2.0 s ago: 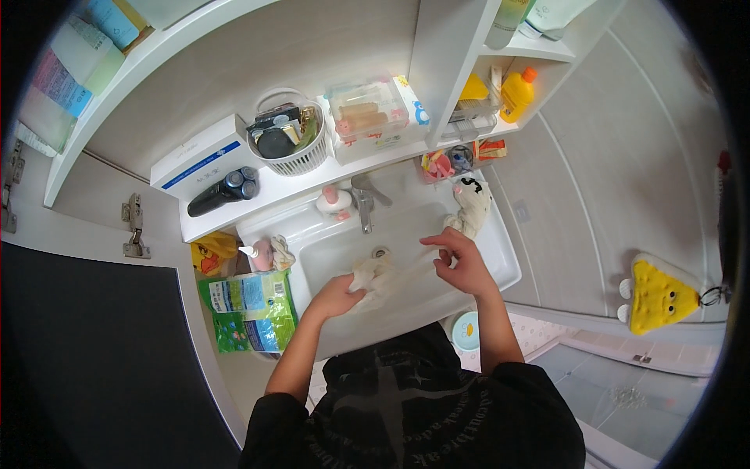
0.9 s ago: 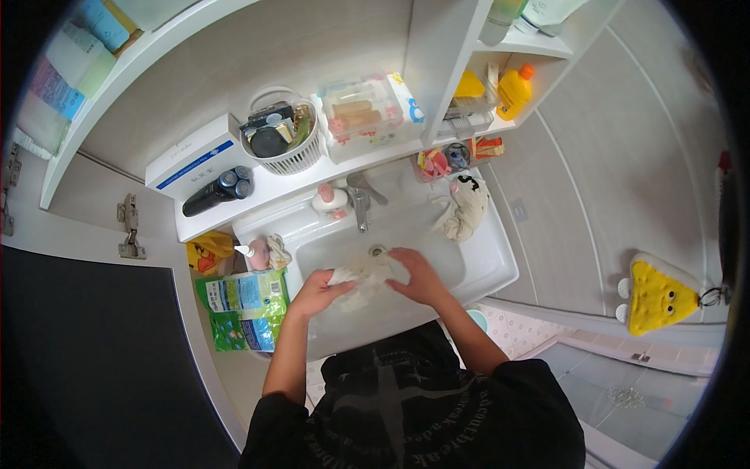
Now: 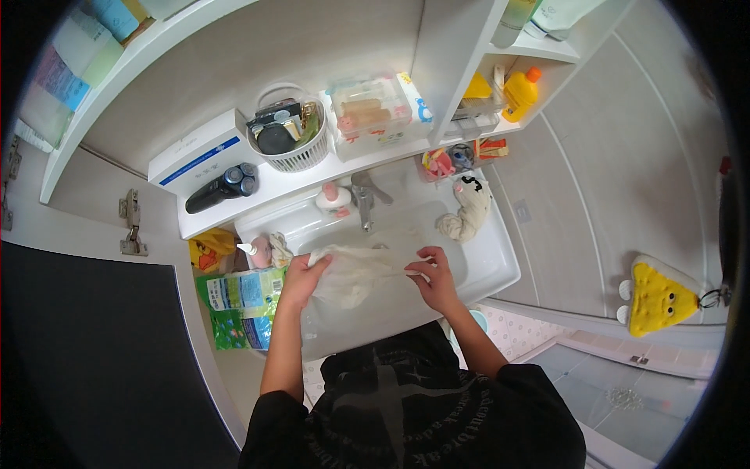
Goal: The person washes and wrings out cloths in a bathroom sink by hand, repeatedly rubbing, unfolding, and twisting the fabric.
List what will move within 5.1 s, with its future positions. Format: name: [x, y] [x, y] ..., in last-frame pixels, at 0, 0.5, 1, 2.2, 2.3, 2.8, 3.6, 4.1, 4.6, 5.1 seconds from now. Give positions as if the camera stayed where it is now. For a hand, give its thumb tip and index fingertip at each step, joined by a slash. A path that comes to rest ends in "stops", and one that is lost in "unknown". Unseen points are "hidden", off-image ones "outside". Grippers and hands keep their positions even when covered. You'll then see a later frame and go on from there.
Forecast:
thin white cloth: [352, 273] [392, 275] [370, 275] [355, 269] [354, 272] [354, 275] [376, 274] [376, 263] [360, 262] [367, 268]
left hand: [328, 255]/[333, 257] [374, 283]/[369, 259] [340, 257]/[357, 248] [309, 255]/[308, 235] [318, 254]/[318, 232] [308, 269]/[321, 238] [348, 290]/[338, 276] [368, 267]/[373, 257] [336, 257]/[349, 248] [309, 259]/[315, 257]
right hand: [416, 275]/[413, 268] [433, 244]/[426, 238] [407, 264]/[412, 240] [421, 258]/[418, 253] [402, 275]/[400, 269] [407, 265]/[414, 257] [408, 256]/[407, 257] [400, 261]/[396, 242] [398, 264]/[400, 253] [430, 234]/[430, 240]

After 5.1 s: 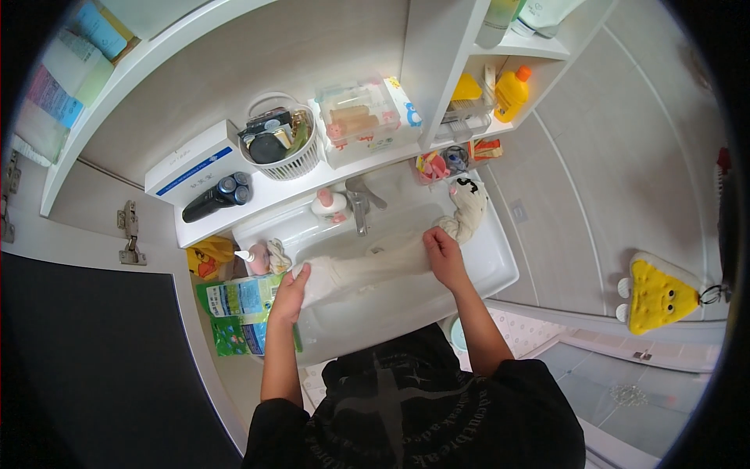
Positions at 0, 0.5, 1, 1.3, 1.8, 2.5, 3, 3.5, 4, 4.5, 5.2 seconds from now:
thin white cloth: [363, 272] [374, 260] [371, 268] [364, 277] [325, 264] [304, 268] [334, 260] [326, 272] [335, 272] [347, 275] [373, 277]
left hand: [306, 264]/[312, 263] [310, 265]/[307, 263] [316, 271]/[295, 256] [385, 298]/[369, 265] [291, 255]/[312, 238] [238, 269]/[262, 234] [230, 269]/[241, 249] [235, 269]/[274, 243] [275, 263]/[326, 239] [288, 269]/[298, 265] [412, 299]/[403, 259]
right hand: [426, 237]/[426, 243] [458, 221]/[455, 222] [431, 239]/[427, 242] [369, 254]/[358, 249] [380, 249]/[367, 227] [376, 277]/[375, 264] [457, 251]/[451, 234] [444, 251]/[449, 245] [392, 283]/[397, 250] [424, 256]/[422, 256] [380, 267]/[375, 268]

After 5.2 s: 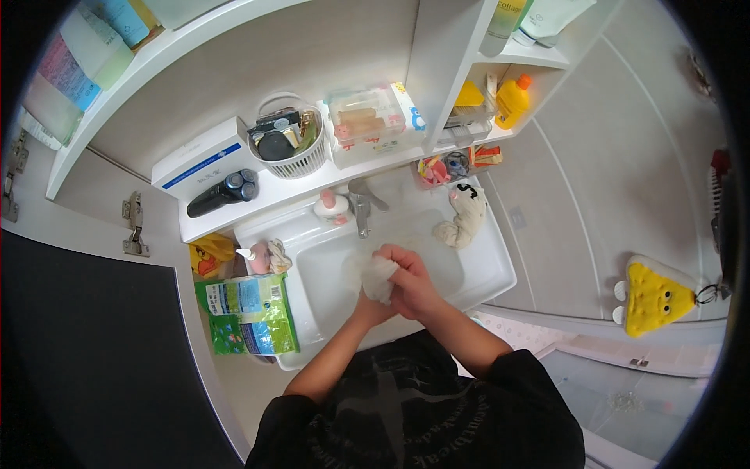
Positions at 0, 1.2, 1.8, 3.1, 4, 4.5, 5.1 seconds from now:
thin white cloth: [375, 277] [346, 291] [381, 286] [354, 283] [348, 303] [333, 295] [333, 289]
left hand: [413, 300]/[405, 260] [295, 261]/[305, 278] [350, 273]/[364, 275] [352, 288]/[367, 288] [379, 301]/[366, 292] [377, 303]/[368, 293] [374, 296]/[380, 269]
right hand: [384, 265]/[379, 266] [377, 287]/[368, 274] [404, 255]/[384, 255] [389, 280]/[385, 270] [387, 288]/[385, 281] [386, 300]/[388, 294] [381, 300]/[385, 281]

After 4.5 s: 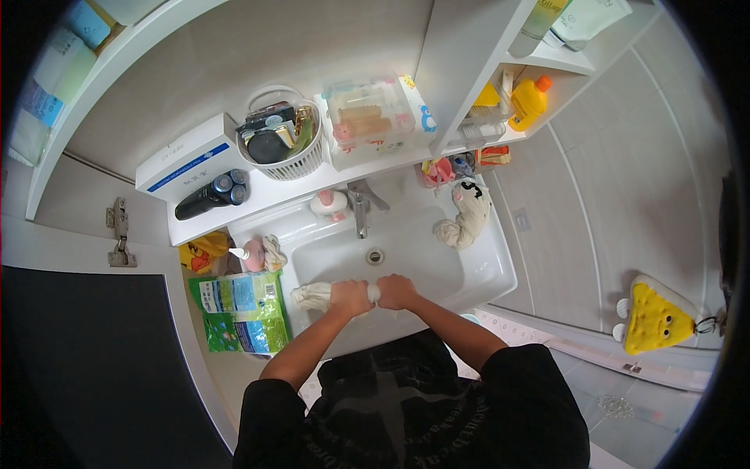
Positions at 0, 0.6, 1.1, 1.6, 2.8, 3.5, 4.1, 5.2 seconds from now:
thin white cloth: [328, 294] [327, 287] [364, 294] [361, 321] [336, 290] [336, 287] [364, 289] [372, 282]
left hand: [373, 303]/[364, 292] [370, 295]/[377, 268] [366, 287]/[368, 275] [371, 301]/[379, 306] [380, 299]/[373, 291] [371, 292]/[369, 284] [353, 272]/[349, 260] [352, 268]/[347, 255]
right hand: [382, 300]/[384, 293] [377, 299]/[381, 280] [388, 280]/[379, 248] [379, 290]/[358, 293] [383, 290]/[384, 286] [378, 301]/[383, 292] [369, 306]/[365, 304] [387, 307]/[379, 310]

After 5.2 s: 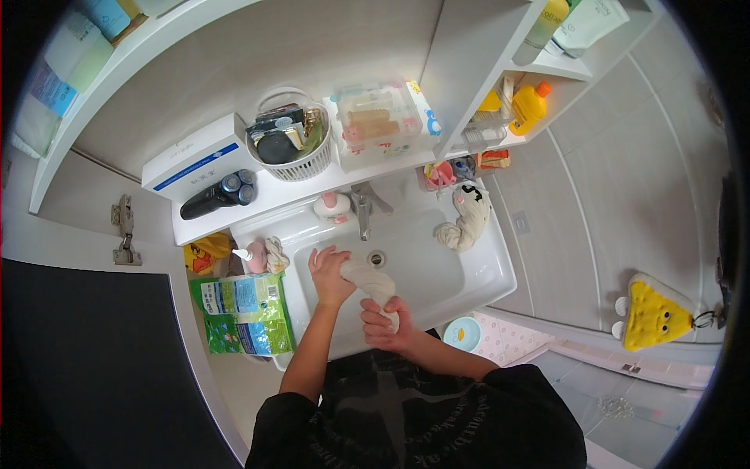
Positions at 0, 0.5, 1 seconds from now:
right hand: [390, 308]/[382, 311] [406, 318]/[394, 322] [393, 319]/[382, 302]

